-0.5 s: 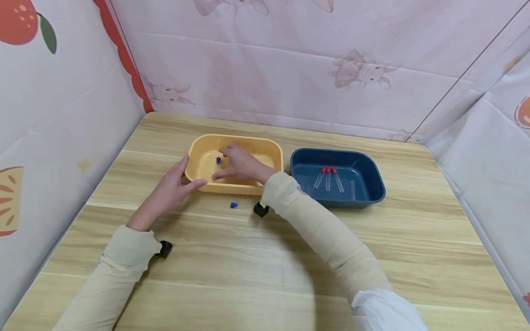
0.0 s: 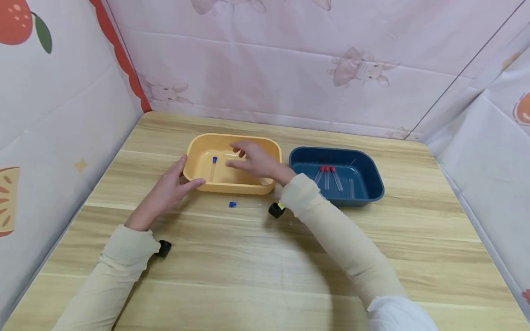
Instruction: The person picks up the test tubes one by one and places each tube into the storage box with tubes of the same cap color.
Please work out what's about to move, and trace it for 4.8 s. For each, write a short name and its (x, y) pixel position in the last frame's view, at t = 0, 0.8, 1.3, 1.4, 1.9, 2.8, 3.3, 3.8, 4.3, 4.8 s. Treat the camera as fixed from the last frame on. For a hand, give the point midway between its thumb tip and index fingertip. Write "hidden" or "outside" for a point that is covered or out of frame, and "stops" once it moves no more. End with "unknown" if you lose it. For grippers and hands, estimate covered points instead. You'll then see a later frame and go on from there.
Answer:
clear test tube with blue cap: hidden (307, 224) (307, 224) (307, 224) (307, 224) (307, 224) (307, 224) (305, 225) (301, 232) (296, 234)
right hand: (225, 155) (260, 162) (288, 189) (293, 193) (307, 209) (305, 223) (304, 223) (300, 226) (291, 229) (287, 228)

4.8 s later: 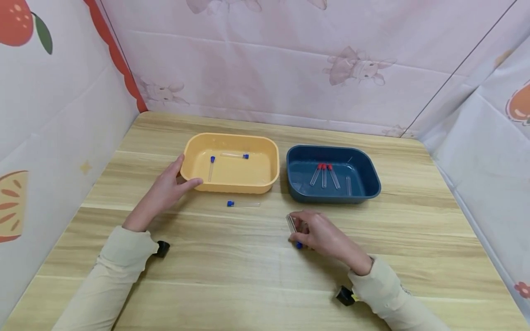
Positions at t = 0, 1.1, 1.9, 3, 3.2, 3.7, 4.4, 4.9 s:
clear test tube with blue cap: (294, 231) (294, 231) (293, 231) (289, 197) (285, 185) (272, 164) (249, 150) (235, 150)
right hand: (285, 226) (287, 232) (286, 233) (282, 199) (279, 188) (264, 166) (241, 152) (228, 154)

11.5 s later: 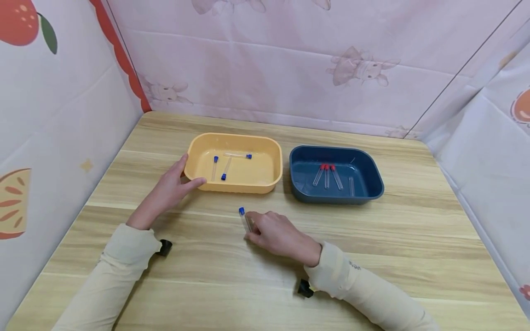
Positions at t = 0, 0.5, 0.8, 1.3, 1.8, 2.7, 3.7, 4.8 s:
clear test tube with blue cap: (246, 225) (251, 225) (252, 225) (252, 225) (250, 227) (247, 201) (248, 158) (240, 160)
right hand: (241, 227) (245, 226) (245, 224) (246, 225) (245, 227) (241, 202) (241, 161) (234, 161)

